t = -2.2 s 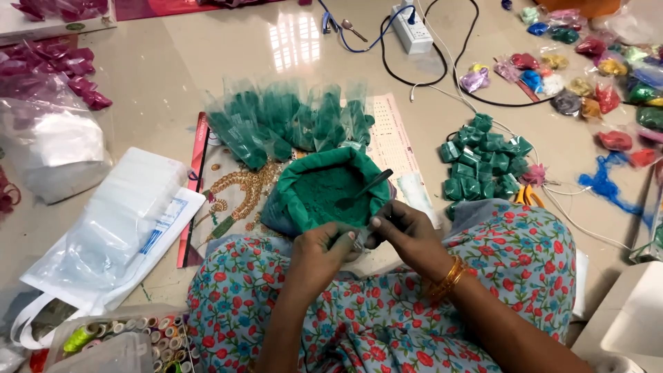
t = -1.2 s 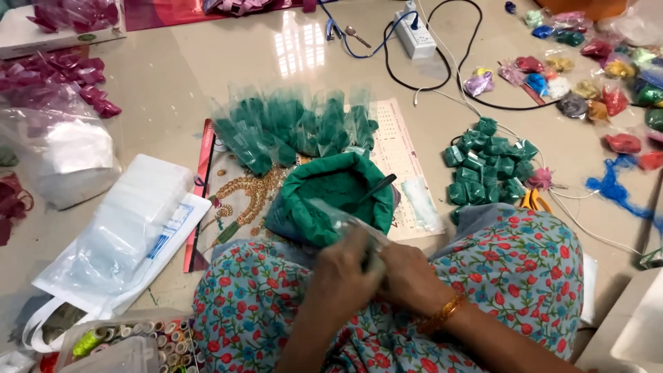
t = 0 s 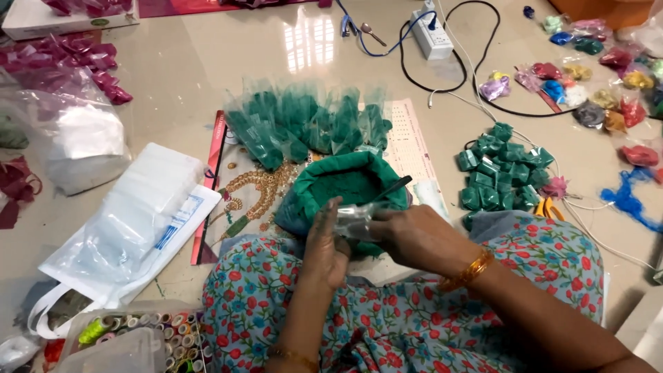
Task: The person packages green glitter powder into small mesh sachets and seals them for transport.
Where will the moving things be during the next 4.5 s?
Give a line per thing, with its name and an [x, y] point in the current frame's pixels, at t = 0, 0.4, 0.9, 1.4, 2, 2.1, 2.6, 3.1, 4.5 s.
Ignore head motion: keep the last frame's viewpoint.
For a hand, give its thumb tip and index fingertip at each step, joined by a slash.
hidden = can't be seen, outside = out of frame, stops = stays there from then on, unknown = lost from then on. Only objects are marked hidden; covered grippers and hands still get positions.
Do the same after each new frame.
small clear plastic sachet: [357, 222] [342, 217] [352, 222] [326, 208] [310, 208] [309, 209] [319, 201] [335, 191] [338, 197]
metal spoon: [387, 191] [387, 191] hidden hidden [382, 183] [378, 182] [381, 182] [402, 158] hidden
left hand: [327, 207]/[337, 199] [301, 207]/[319, 193] [313, 210]/[329, 203] [288, 214]/[319, 199] [275, 218]/[300, 197] [272, 216]/[294, 197] [284, 212]/[296, 200] [293, 206]/[304, 197] [298, 207]/[320, 193]
right hand: [383, 243]/[365, 230] [369, 230]/[360, 220] [371, 202]/[372, 193] [384, 168]/[392, 150] [389, 188]/[385, 178] [387, 183]/[385, 173] [405, 172]/[403, 171] [439, 146]/[436, 144] [394, 186]/[389, 164]

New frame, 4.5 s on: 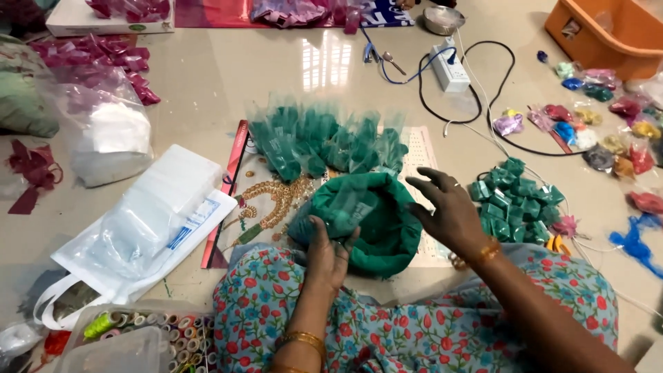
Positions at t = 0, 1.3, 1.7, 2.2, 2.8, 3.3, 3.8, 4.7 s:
small clear plastic sachet: [346, 211] [411, 163] stops
small clear plastic sachet: hidden hidden hidden hidden hidden hidden [440, 235] [461, 183]
left hand: [312, 217]/[333, 205] [321, 211]/[348, 213] [326, 215]/[348, 216] [330, 219]/[349, 219] [339, 226]/[351, 221] [348, 238]/[347, 224] [340, 234]/[344, 219] [346, 237]/[350, 225]
right hand: [410, 205]/[407, 183] [411, 148]/[411, 141] [434, 223]/[440, 215] [435, 226]/[444, 216] [441, 220]/[445, 212] [440, 211]/[447, 205] [431, 218]/[438, 210] [448, 180]/[461, 181]

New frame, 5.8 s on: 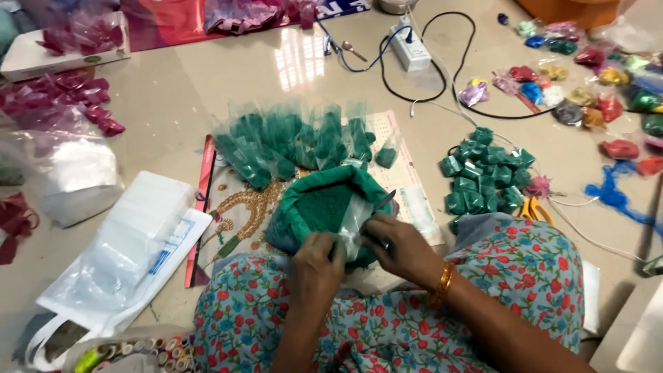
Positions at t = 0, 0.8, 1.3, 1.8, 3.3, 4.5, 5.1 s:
small clear plastic sachet: [353, 225] [346, 230] [348, 256] [353, 251] [300, 227] [318, 215] [326, 211]
metal spoon: [381, 203] [381, 203] [381, 203] [381, 203] [364, 205] [377, 175] hidden
left hand: [339, 243]/[335, 240] [408, 283]/[405, 267] [311, 222]/[313, 219] [306, 228]/[325, 225] [256, 236]/[285, 218] [266, 225]/[281, 219] [283, 220]/[312, 205]
right hand: [363, 244]/[364, 233] [354, 280]/[344, 220] [347, 309]/[325, 240] [372, 272]/[349, 259] [367, 204]/[368, 196] [408, 159]/[405, 159] [344, 199]/[324, 186]

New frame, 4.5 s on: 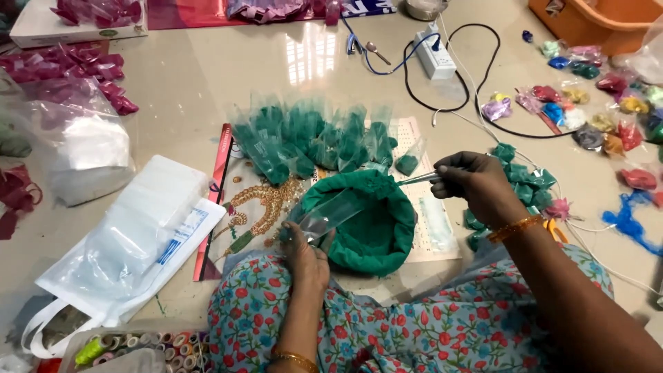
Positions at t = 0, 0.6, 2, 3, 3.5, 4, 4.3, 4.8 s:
small clear plastic sachet: [331, 214] [341, 212] [404, 164] stops
small clear plastic sachet: hidden hidden hidden [429, 214] [401, 205] [389, 237] [402, 238] [391, 229]
metal spoon: [406, 181] hidden [390, 213] stops
left hand: [287, 221]/[300, 216] [305, 218]/[334, 206] [362, 214]/[367, 184] [359, 219]/[358, 197] [395, 227]/[381, 209] [382, 237]/[375, 241] [388, 229]/[383, 216] [385, 238]/[388, 220]
right hand: [444, 169]/[440, 168] [381, 205]/[362, 190] [433, 181]/[436, 179] [428, 197]/[434, 195] [410, 191]/[407, 169] [401, 219]/[397, 219] [399, 217]/[411, 223] [400, 240]/[407, 228]

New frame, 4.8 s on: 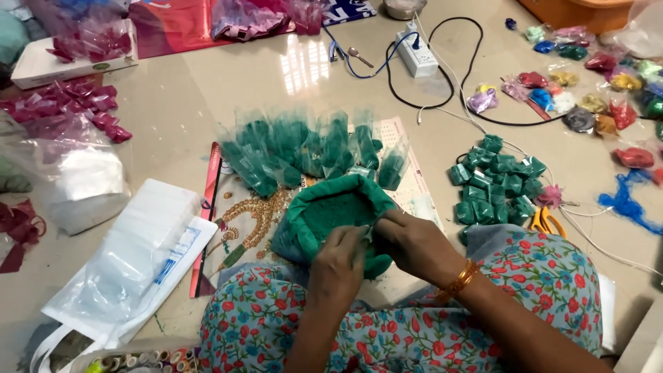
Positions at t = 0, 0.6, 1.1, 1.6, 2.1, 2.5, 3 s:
small clear plastic sachet: [367, 236] [367, 236] [368, 219] [342, 209] [345, 219] [343, 223] [355, 210]
left hand: [361, 246]/[362, 227] [362, 246]/[363, 227] [355, 248]/[356, 234] [341, 240]/[334, 238] [377, 254]/[371, 249] [377, 252]/[372, 250] [356, 246]/[357, 231]
right hand: [378, 246]/[383, 234] [375, 244]/[382, 233] [371, 248]/[370, 235] [365, 257]/[362, 245] [372, 269]/[370, 255] [365, 281]/[363, 266] [378, 254]/[369, 234]

